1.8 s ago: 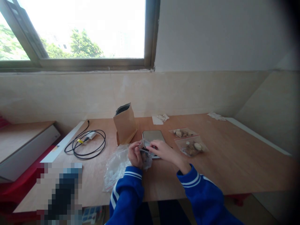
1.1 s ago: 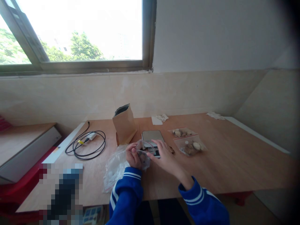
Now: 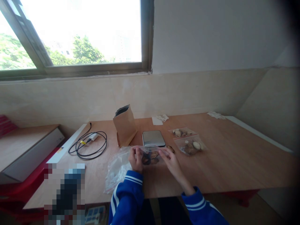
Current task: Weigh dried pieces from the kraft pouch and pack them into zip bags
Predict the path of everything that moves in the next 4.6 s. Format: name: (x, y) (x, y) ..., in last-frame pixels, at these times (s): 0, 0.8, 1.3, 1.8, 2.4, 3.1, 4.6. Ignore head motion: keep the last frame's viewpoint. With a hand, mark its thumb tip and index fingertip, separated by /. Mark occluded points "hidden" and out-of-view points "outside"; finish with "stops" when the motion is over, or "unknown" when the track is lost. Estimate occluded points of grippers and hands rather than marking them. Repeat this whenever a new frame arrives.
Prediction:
clear zip bag of dark dried pieces: (151, 157) (161, 155) (161, 159) stops
left hand: (137, 149)/(140, 149) (149, 151)/(150, 150) (148, 150)/(150, 152) (147, 149)/(148, 152) (147, 150)/(149, 149) (149, 151)/(149, 151) (151, 151)/(151, 150)
right hand: (160, 151)/(157, 149) (175, 147)/(168, 146) (178, 150)/(174, 150) (179, 151)/(175, 151) (178, 152)/(175, 151) stops

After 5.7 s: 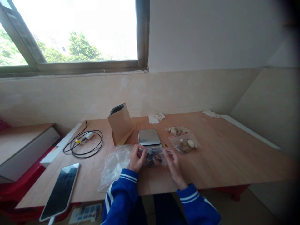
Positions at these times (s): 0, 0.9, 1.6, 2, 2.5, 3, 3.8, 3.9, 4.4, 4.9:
clear zip bag of dark dried pieces: (154, 157) (154, 159) (154, 159) (154, 161) (154, 162) (153, 162) (153, 163) (154, 163) (153, 164) (154, 161)
left hand: (145, 150)/(145, 150) (147, 151)/(147, 152) (148, 151)/(147, 152) (151, 153)/(150, 153) (151, 153)/(150, 154) (151, 153)/(150, 154) (152, 154)/(152, 154) (152, 154)/(152, 154) (152, 154)/(152, 155) (149, 151)/(149, 151)
right hand: (165, 151)/(164, 149) (164, 152)/(163, 151) (162, 152)/(161, 151) (162, 154)/(161, 153) (162, 154)/(160, 154) (160, 155)/(159, 153) (158, 157)/(157, 153) (158, 156)/(156, 153) (157, 157)/(156, 156) (165, 152)/(162, 150)

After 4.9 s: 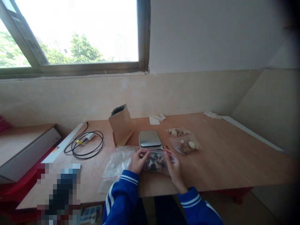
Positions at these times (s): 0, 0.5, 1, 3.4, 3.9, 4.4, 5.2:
clear zip bag of dark dried pieces: (155, 162) (155, 162) (156, 162) (189, 149) stops
left hand: (149, 152)/(150, 152) (145, 149)/(148, 153) (139, 146)/(146, 149) (139, 154)/(143, 162) (139, 154)/(143, 162) (141, 157)/(143, 165) (124, 139)/(110, 132)
right hand: (165, 153)/(163, 151) (168, 153)/(163, 152) (171, 155)/(166, 156) unknown

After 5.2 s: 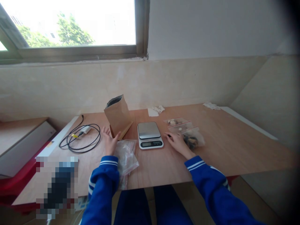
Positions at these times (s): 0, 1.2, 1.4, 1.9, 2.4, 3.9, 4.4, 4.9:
kraft pouch with red label: (119, 117) (131, 134) (132, 135) (133, 135) (132, 136) (120, 117) stops
left hand: (121, 132)/(106, 125) (120, 138)/(121, 132) (120, 138)/(120, 132) (119, 136)/(120, 132) (120, 138)/(120, 132) (120, 134)/(118, 134) stops
right hand: (168, 136)/(163, 133) (135, 142)/(133, 143) (135, 143)/(131, 142) (128, 140)/(126, 133) (127, 140)/(124, 133) (149, 132)/(149, 124) (150, 135)/(147, 129) (157, 132)/(154, 128)

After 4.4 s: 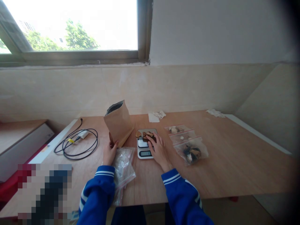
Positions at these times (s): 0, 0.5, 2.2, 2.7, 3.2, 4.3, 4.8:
kraft pouch with red label: (119, 124) (120, 124) (130, 143) (124, 131) (120, 125) (131, 142) (132, 144)
dark dried piece: hidden hidden hidden (149, 139) (143, 141) hidden hidden
right hand: (150, 143)/(147, 136) (158, 141)/(154, 136) (131, 149)/(124, 143) (149, 139)/(149, 136) (147, 135)/(143, 133) unknown

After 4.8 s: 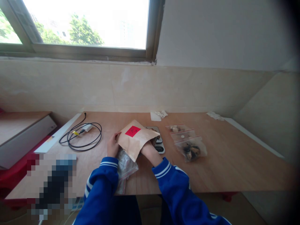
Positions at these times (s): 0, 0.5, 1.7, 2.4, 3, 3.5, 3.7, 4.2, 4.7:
kraft pouch with red label: (135, 138) (135, 137) (123, 120) stops
left hand: (122, 138)/(122, 133) (122, 137)/(122, 133) (118, 136)/(114, 129) (114, 135)/(111, 132) (124, 140)/(126, 141) (129, 158)/(127, 151) (129, 158)/(127, 152) (128, 159)/(127, 152) (120, 155)/(118, 148)

